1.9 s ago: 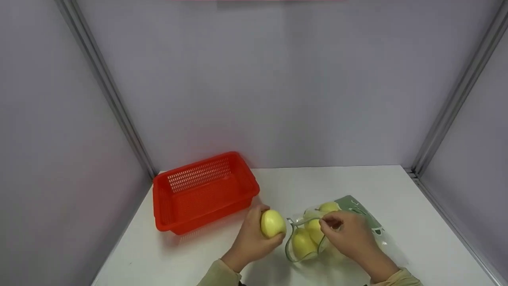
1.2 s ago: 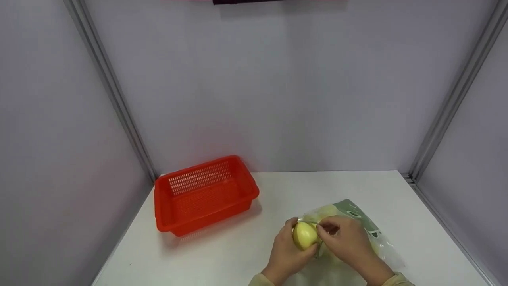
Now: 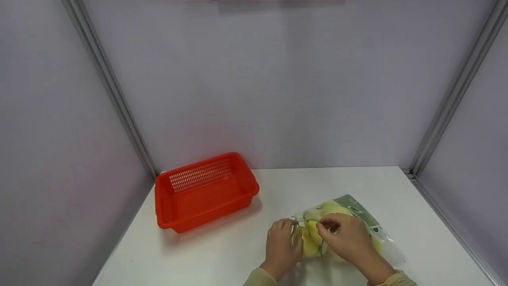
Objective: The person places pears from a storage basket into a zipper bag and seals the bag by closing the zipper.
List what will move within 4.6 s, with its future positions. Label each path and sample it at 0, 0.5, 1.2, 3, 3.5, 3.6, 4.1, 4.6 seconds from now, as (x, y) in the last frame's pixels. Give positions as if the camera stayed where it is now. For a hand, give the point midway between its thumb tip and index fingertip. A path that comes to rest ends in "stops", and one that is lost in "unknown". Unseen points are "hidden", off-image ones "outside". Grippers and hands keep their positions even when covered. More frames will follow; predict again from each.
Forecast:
clear zipper bag with green cartoon print: (343, 232) (339, 234) (336, 237) (333, 238) (333, 239) (333, 239) (330, 241) (327, 241)
left hand: (298, 228) (293, 217) (293, 222) (276, 221) (273, 228) (273, 229) (272, 244) (277, 269)
right hand: (316, 225) (313, 237) (311, 273) unknown

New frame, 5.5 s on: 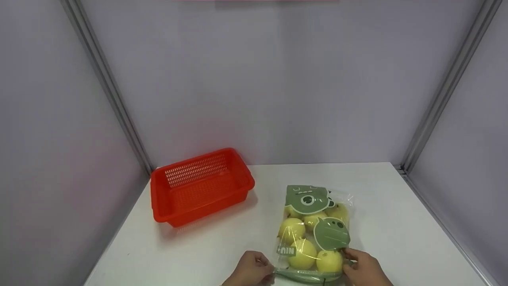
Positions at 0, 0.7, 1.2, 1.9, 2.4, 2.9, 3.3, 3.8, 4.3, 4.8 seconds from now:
right hand: (341, 260) (338, 251) (334, 257) (276, 267) (273, 270) (267, 275) (266, 276) (267, 273) stops

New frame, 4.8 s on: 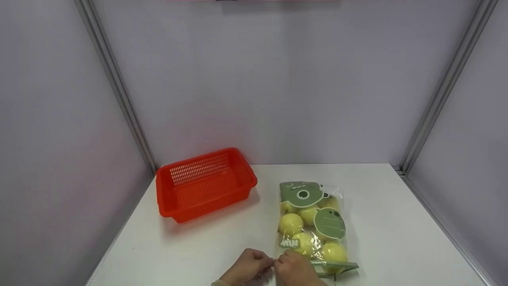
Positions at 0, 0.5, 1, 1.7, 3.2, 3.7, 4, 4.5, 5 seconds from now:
left hand: (270, 264) (271, 265) (272, 267) (273, 268) (273, 268) (273, 268) (272, 268) (273, 267) (280, 267)
right hand: (277, 267) (279, 266) (286, 267) (295, 269) (322, 272) (331, 271) (338, 274) (345, 275) (361, 267)

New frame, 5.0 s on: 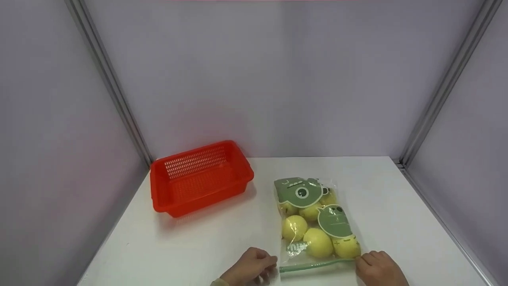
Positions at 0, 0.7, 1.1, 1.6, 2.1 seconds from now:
left hand: (275, 265) (286, 272) (287, 272) (286, 272) (279, 269)
right hand: (357, 266) (363, 263) (369, 260) stops

